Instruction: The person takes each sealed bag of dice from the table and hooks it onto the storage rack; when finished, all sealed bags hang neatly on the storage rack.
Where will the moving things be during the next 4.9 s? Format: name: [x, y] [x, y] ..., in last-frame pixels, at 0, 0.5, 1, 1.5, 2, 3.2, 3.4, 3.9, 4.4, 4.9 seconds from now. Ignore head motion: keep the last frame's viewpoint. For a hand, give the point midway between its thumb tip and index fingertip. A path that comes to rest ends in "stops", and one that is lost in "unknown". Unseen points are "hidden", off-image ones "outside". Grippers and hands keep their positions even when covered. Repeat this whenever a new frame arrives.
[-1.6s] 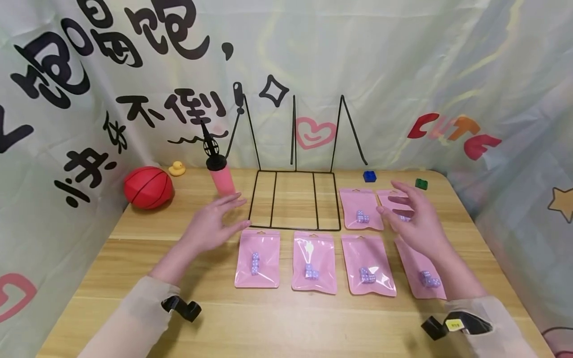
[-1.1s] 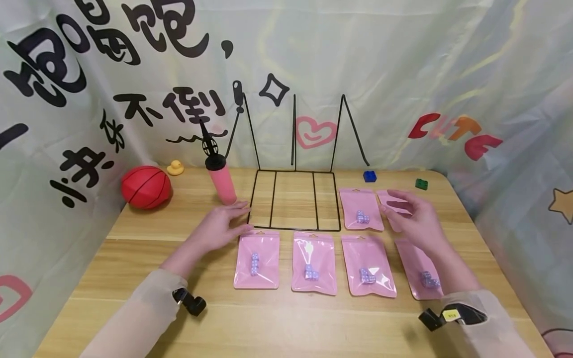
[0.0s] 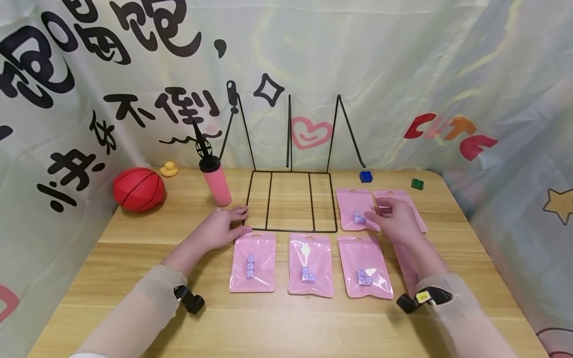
pink sealed bag of dice: [356, 210] [353, 210] [348, 212] [349, 211] [352, 208] [361, 201] [358, 203] [353, 201] [356, 194] [357, 187]

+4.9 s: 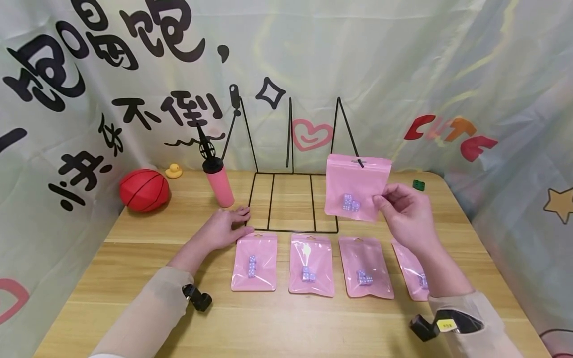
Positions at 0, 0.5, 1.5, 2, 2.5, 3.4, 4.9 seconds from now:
pink sealed bag of dice: [356, 187] [350, 172] [343, 144] [342, 142] stops
pink sealed bag of dice: [401, 212] [401, 212] [401, 212] [401, 212] [401, 212] [402, 213] [388, 200]
right hand: [380, 198] [372, 183] [366, 152] [367, 152] [387, 173] [424, 208] [414, 201]

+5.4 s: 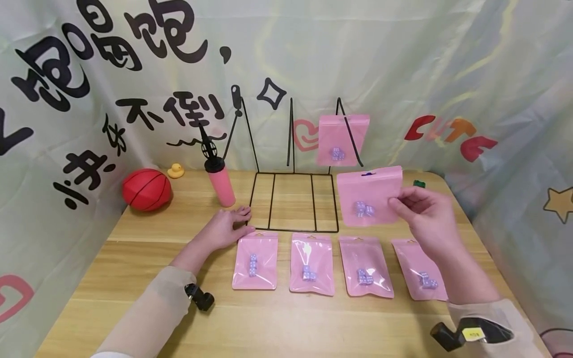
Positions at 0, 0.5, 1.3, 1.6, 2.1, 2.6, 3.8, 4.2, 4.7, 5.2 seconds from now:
pink sealed bag of dice: [370, 197] [359, 190] [349, 164] [348, 163] stops
pink sealed bag of dice: [421, 270] [421, 270] [421, 270] [421, 270] [421, 270] [421, 270] [423, 267] [422, 269] [420, 258] [408, 226]
right hand: [394, 201] [380, 196] [370, 169] [369, 167] [387, 182] [417, 210] [445, 261] [445, 264] [442, 254] [434, 230]

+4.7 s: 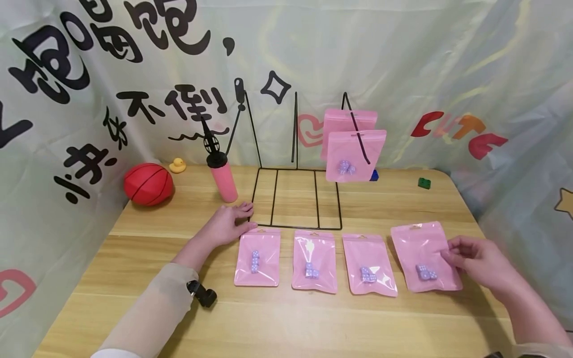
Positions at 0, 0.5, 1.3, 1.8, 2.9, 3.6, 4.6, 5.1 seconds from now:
pink sealed bag of dice: [426, 258] [415, 225] [354, 201] [323, 195] [295, 163] [297, 145] stops
right hand: [449, 254] [441, 229] [381, 205] [351, 200] [317, 170] [320, 153] [370, 213] [392, 239]

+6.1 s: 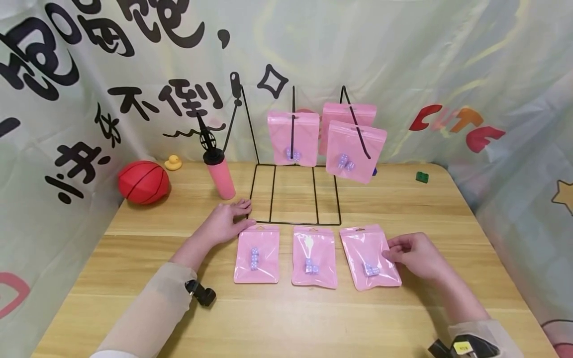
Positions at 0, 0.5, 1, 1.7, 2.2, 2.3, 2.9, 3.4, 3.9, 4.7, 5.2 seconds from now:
pink sealed bag of dice: [370, 257] [370, 243] [371, 226] [357, 206] [332, 196] [328, 195] [296, 187] [292, 180] [293, 165] [292, 157] [294, 155]
right hand: [390, 253] [394, 244] [396, 231] [382, 211] [360, 202] [355, 201] [325, 194] [317, 186] [317, 172] [316, 167] [331, 196]

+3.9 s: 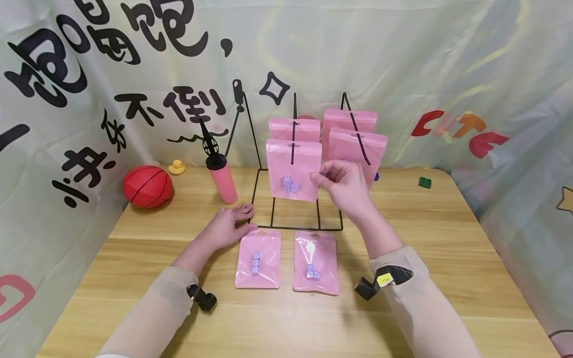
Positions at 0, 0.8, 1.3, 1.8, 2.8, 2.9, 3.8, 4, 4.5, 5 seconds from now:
left hand: [259, 219] [259, 220] [259, 219] [259, 219] [258, 219] [257, 220] [244, 244] [246, 247] [249, 247] [250, 241]
right hand: [318, 177] [317, 172] [332, 200] [340, 218] stops

